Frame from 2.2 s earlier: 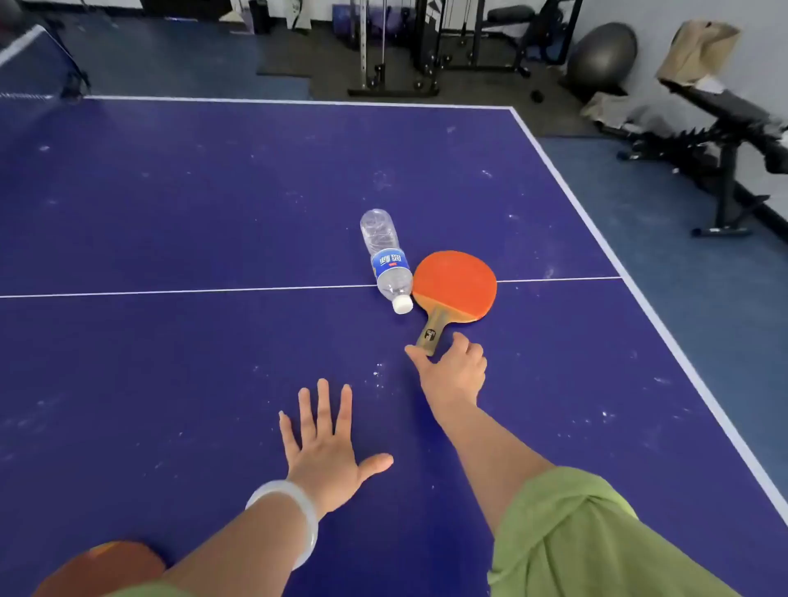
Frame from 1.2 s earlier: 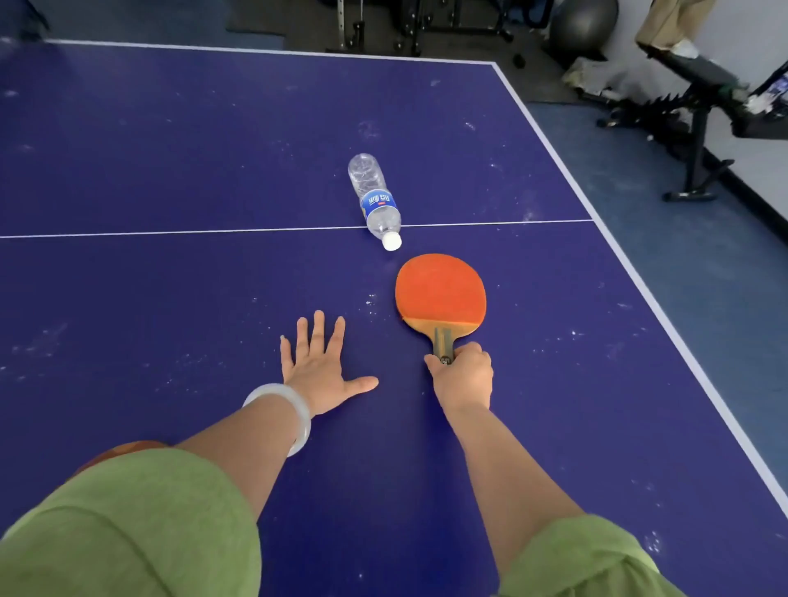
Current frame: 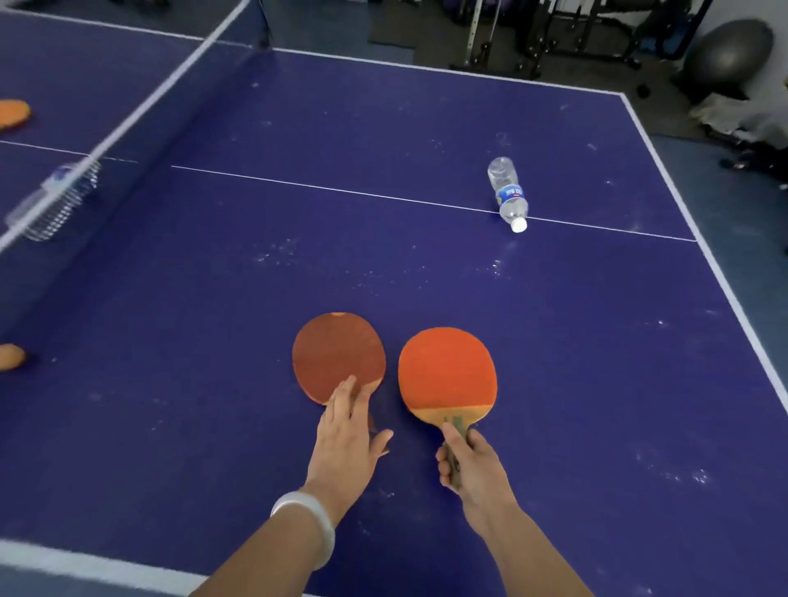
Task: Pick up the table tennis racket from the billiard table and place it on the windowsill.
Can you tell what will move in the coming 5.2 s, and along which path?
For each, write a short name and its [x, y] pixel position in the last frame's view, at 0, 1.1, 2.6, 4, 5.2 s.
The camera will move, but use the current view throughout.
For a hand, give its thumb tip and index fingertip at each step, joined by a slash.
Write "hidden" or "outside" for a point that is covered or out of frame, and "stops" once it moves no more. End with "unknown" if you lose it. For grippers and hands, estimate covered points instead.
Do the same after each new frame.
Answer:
bright red table tennis racket: [447, 378] [421, 371] hidden hidden hidden
dark red table tennis racket: [339, 357] [334, 365] outside hidden hidden
left hand: [390, 425]/[368, 378] [385, 413]/[361, 424] outside unknown
right hand: [442, 426]/[438, 437] [428, 417]/[427, 426] outside unknown

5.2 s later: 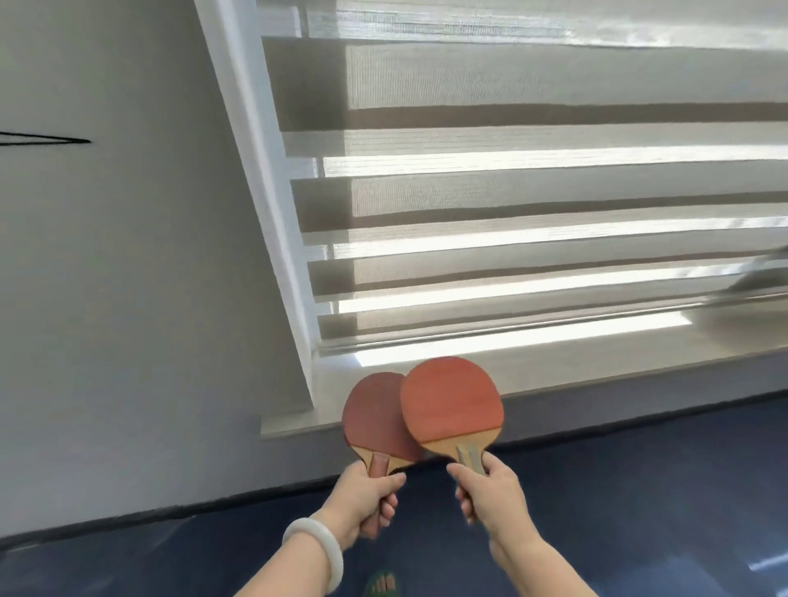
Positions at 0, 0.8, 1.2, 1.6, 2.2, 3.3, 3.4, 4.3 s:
bright red table tennis racket: [452, 407] [395, 377] [390, 379] [388, 379] [385, 378] [383, 373] [383, 373] hidden
dark red table tennis racket: [377, 422] [354, 398] [351, 396] [349, 391] [348, 392] [349, 386] [349, 386] hidden
left hand: [403, 481]/[385, 483] [386, 434]/[378, 436] [374, 443]/[366, 431] [371, 438]/[361, 425] [373, 437]/[363, 426] [441, 408]/[428, 390] [483, 418]/[469, 397] outside
right hand: [450, 474]/[455, 476] [404, 423]/[407, 425] [395, 434]/[398, 430] [394, 440]/[403, 421] [388, 440]/[391, 424] [489, 426]/[496, 413] [534, 436]/[542, 422] outside

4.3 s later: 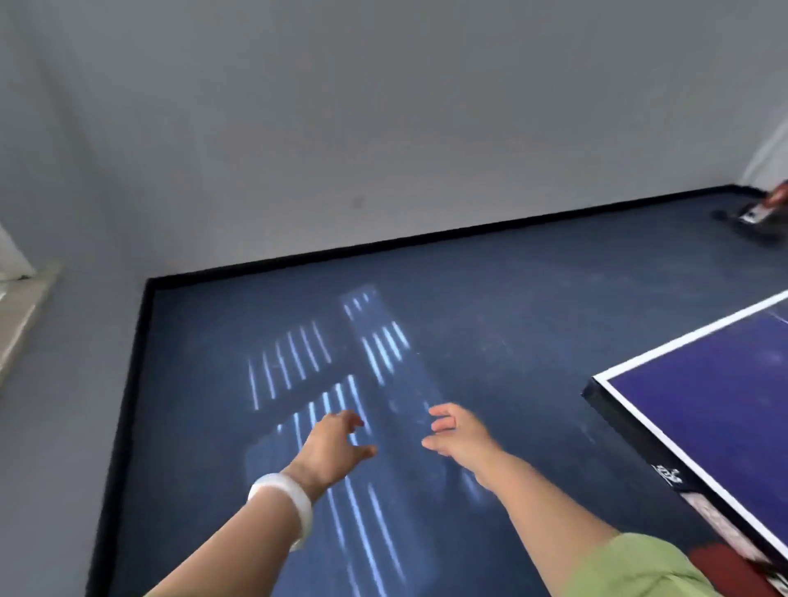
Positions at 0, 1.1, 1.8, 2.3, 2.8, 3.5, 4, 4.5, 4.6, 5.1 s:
left hand: [375, 449]/[361, 424] outside outside outside outside outside outside outside outside outside
right hand: [425, 446]/[430, 417] outside outside outside outside outside outside outside outside outside

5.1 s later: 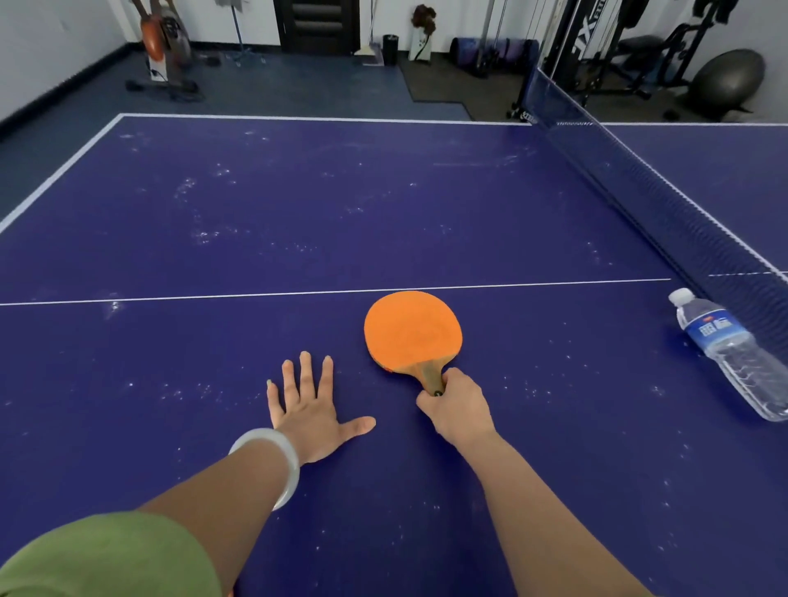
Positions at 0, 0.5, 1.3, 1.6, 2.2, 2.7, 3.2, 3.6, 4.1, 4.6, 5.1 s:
orange table tennis racket: [412, 334] [434, 387] outside outside outside hidden hidden hidden hidden hidden hidden
left hand: [375, 416]/[326, 356] [355, 434]/[324, 371] outside outside outside outside unknown
right hand: [423, 395]/[439, 395] [428, 469]/[435, 469] outside outside outside outside unknown

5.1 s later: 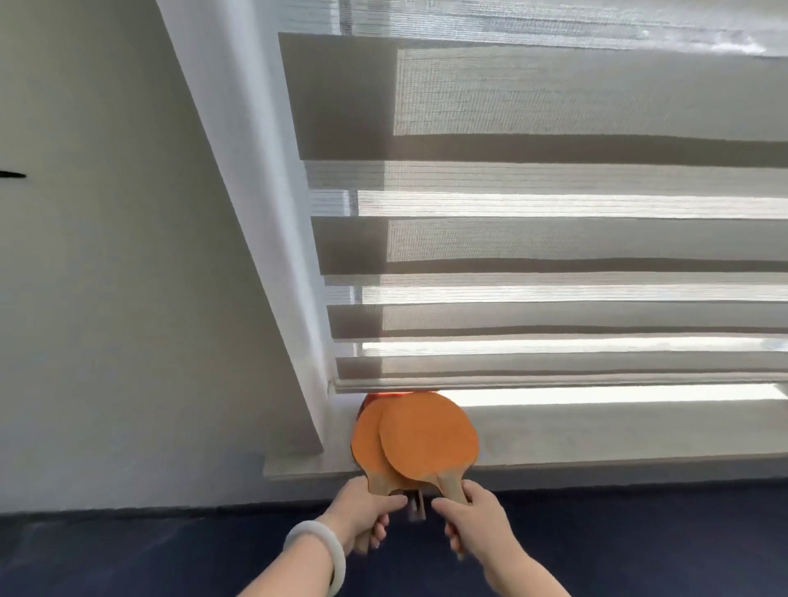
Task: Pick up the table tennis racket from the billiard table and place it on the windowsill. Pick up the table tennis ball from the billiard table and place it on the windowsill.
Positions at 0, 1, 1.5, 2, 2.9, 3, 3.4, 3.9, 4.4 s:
orange table tennis racket: [428, 439] [424, 422] [421, 421] [423, 426] [376, 508] [376, 508] hidden hidden hidden
left hand: [404, 500]/[392, 505] [394, 496]/[377, 464] [392, 495]/[376, 463] [384, 504]/[375, 471] outside outside unknown
right hand: [437, 507]/[443, 510] [411, 499]/[424, 486] [408, 497]/[424, 487] [417, 497]/[439, 489] outside outside unknown

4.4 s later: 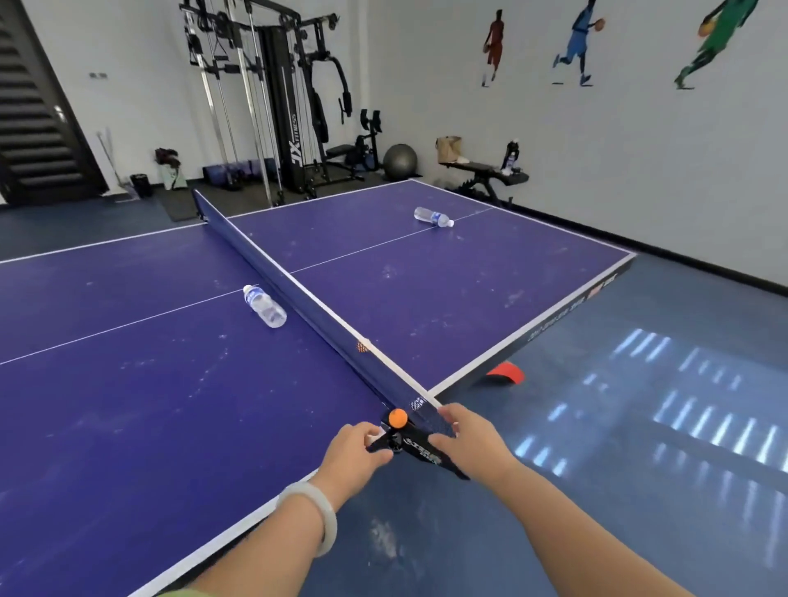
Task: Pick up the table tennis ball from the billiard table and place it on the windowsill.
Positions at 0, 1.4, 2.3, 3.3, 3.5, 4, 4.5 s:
orange table tennis ball: [363, 346] [363, 346] [417, 365] [398, 370] [361, 408] outside hidden
orange table tennis ball: [398, 418] [398, 418] [398, 418] [370, 421] [343, 481] outside hidden
left hand: [389, 451]/[380, 432] [362, 409]/[318, 395] [400, 415]/[376, 397] [385, 420]/[370, 406] [360, 477]/[346, 465] outside unknown
right hand: [430, 439]/[437, 413] [364, 353]/[353, 338] [408, 376]/[413, 362] [394, 387]/[386, 368] [361, 431]/[349, 415] outside unknown

